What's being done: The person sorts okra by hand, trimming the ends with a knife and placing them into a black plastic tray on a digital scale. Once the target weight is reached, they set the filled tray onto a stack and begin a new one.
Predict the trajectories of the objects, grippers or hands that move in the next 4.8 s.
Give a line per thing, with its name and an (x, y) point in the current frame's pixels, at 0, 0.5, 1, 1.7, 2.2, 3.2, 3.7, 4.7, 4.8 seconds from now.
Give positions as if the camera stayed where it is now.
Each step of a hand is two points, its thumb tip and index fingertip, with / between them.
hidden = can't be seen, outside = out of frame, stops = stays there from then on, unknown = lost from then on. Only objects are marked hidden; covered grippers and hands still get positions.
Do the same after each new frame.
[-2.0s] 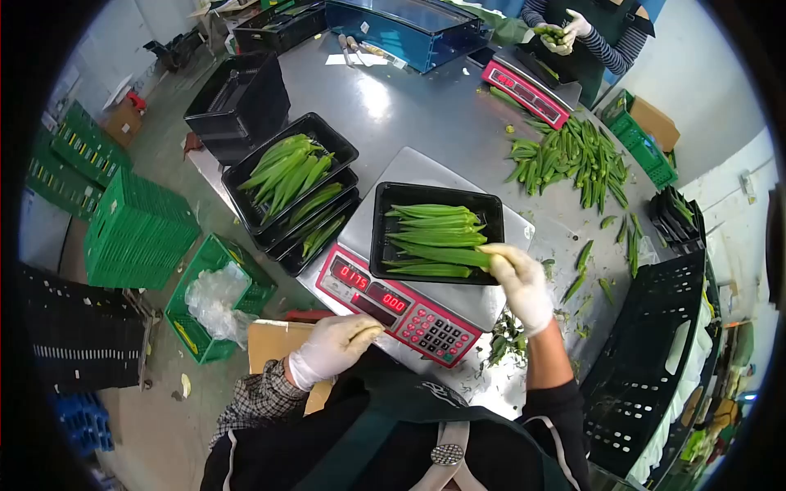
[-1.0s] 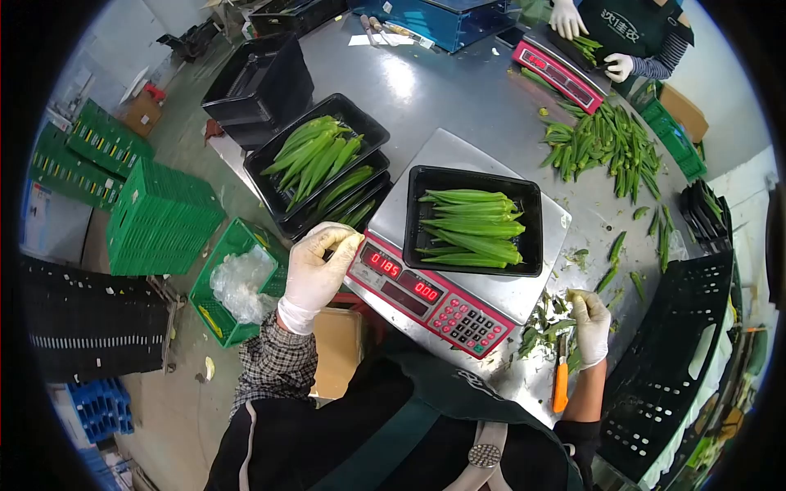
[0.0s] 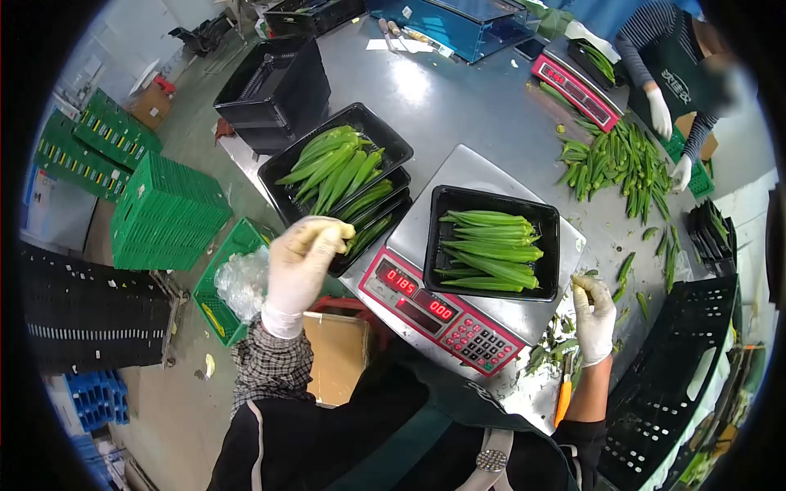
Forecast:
black plastic tray filled with okra: (493, 243) (496, 244) (507, 220) (478, 77) (470, 74) stops
left hand: (337, 230)/(347, 228) (448, 261)/(430, 240) (445, 239)/(445, 204) (454, 73)/(452, 74) (319, 42)/(304, 44) (473, 274)/(479, 256) (566, 339)/(578, 325) (562, 312)/(565, 301) (565, 318)/(573, 307)
right hand: (576, 290)/(574, 283) (552, 285)/(551, 274) (580, 267)/(574, 256) (619, 359)/(613, 353) (608, 358)/(602, 351) (660, 375)/(661, 361) (629, 323)/(629, 313) (596, 227)/(595, 214) (635, 229)/(633, 218)

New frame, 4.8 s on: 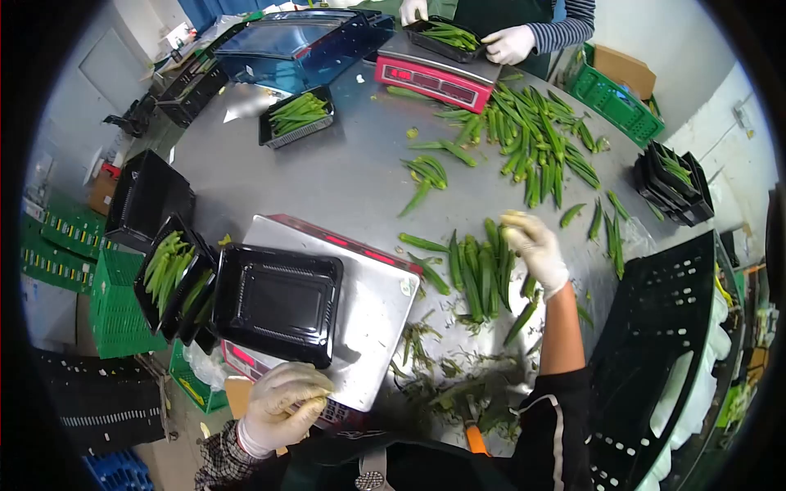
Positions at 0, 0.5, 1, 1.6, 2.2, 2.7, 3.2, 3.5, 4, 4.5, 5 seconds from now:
bunch of okra pods: (481, 270) (491, 287) (436, 419) (393, 386) (388, 386) (388, 393) (358, 382) (265, 320) (293, 314) stops
left hand: (324, 403)/(323, 393) (367, 433)/(371, 426) (411, 431)/(429, 409) (406, 396)/(423, 386) (402, 399)/(415, 378) (401, 411)/(418, 375) (380, 418)/(392, 386) (269, 328)/(264, 301) (249, 379)/(231, 341) (167, 363)/(159, 347) (220, 387)/(218, 379)
right hand: (508, 234)/(505, 219) (488, 318)/(500, 307) (453, 415)/(442, 400) (461, 357)/(458, 348) (441, 395)/(442, 382) (510, 334)/(505, 322) (498, 261)/(510, 251) (514, 281)/(509, 270) (525, 382)/(516, 369) (478, 369)/(486, 362) (463, 393)/(472, 391)

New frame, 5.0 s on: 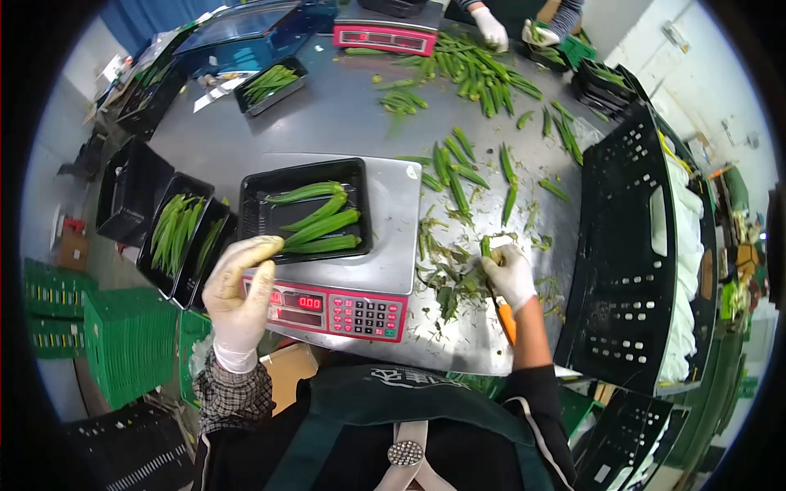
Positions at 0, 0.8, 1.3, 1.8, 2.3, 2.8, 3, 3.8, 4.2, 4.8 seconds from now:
bunch of okra pods: hidden hidden (416, 254) (424, 256) (421, 257) (427, 263) (430, 259) (417, 254) (434, 255) (425, 248)
left hand: (273, 266)/(274, 248) (423, 293)/(434, 280) (427, 248)/(443, 246) (432, 243)/(445, 236) (423, 251)/(442, 250) (427, 252)/(449, 255) (427, 246)/(450, 250) (427, 264)/(437, 245) (431, 249)/(457, 250) (445, 267)/(450, 258)
right hand: (484, 262)/(492, 261) (508, 207)/(516, 203) (471, 198)/(472, 191) (466, 244)/(463, 239) (476, 195)/(472, 191) (493, 209)/(484, 202) (497, 213)/(488, 203) (509, 172)/(512, 166) (475, 230)/(459, 219) (442, 205)/(428, 192)

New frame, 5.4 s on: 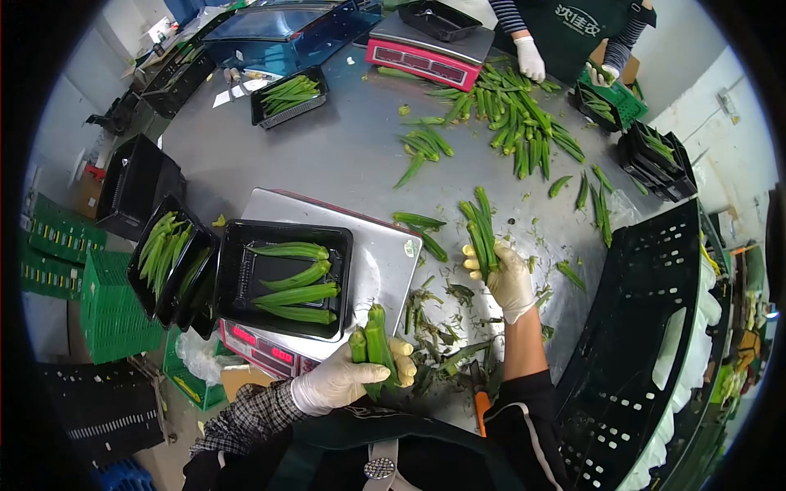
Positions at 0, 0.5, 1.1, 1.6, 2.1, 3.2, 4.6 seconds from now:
bunch of okra pods: (372, 350) (363, 368) (360, 376) (285, 294) (285, 267) stops
left hand: (384, 374)/(406, 348) (373, 396)/(397, 372) (369, 423)/(378, 394) (271, 331)/(266, 301) (279, 339)/(278, 318) (370, 369)/(379, 359) (367, 373)/(380, 368)
right hand: (500, 243)/(477, 235) (525, 286)/(524, 277) (449, 397)/(444, 382) (453, 358)/(445, 341) (463, 269)/(464, 259) (339, 266)/(340, 232) (549, 246)/(538, 220)

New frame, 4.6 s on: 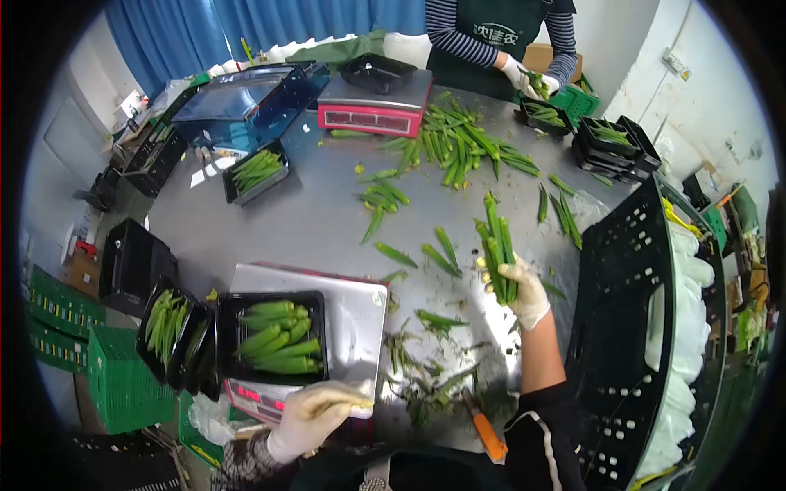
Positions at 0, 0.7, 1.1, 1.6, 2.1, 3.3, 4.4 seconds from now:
bunch of okra pods: (497, 249) (464, 418) (408, 392) (362, 422) (378, 428) (400, 424) (386, 425)
left hand: (347, 407)/(358, 401) (422, 395)/(444, 373) (411, 417)/(428, 391) (370, 445)/(385, 439) (389, 448)/(404, 442) (393, 450)/(407, 445) (362, 446)/(380, 439)
right hand: (502, 267)/(489, 246) (472, 456)/(470, 428) (484, 432)/(506, 413) (423, 442)/(417, 428) outside/(504, 481) (485, 443)/(491, 437) (455, 433)/(460, 426)

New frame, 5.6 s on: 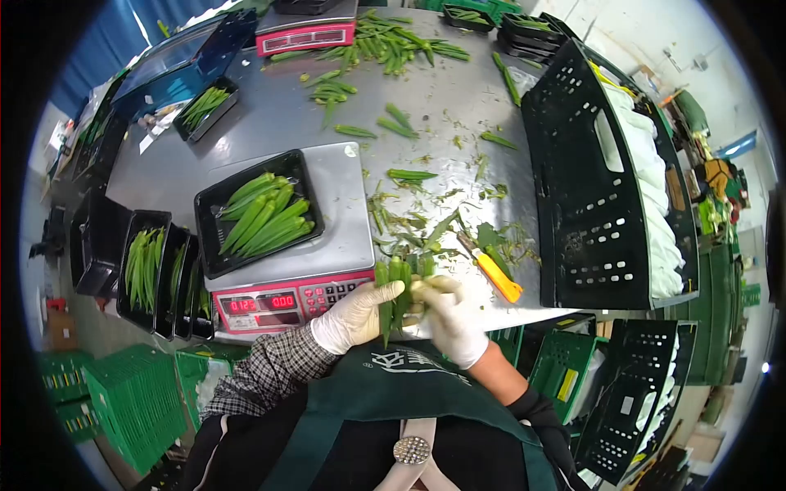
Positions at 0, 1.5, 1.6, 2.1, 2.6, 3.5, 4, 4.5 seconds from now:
bunch of okra pods: (395, 288) (266, 222) stops
green okra pod: (411, 176) (407, 176) (410, 176) (420, 191) (364, 293) (222, 276) (156, 263) (131, 328)
left hand: (400, 283)/(418, 277) (198, 200)/(186, 173) (167, 217)/(158, 199) (192, 281)/(194, 269) (314, 304)/(316, 278) (241, 244)/(241, 222) (162, 252)/(156, 240) (134, 315)/(125, 305)
right hand: (435, 307)/(419, 287) (426, 183)/(422, 171) (428, 183)/(427, 173) (422, 216)/(416, 212) (357, 323)/(351, 313) (356, 250)/(357, 245) (406, 235)/(406, 230) (350, 216)/(352, 212)

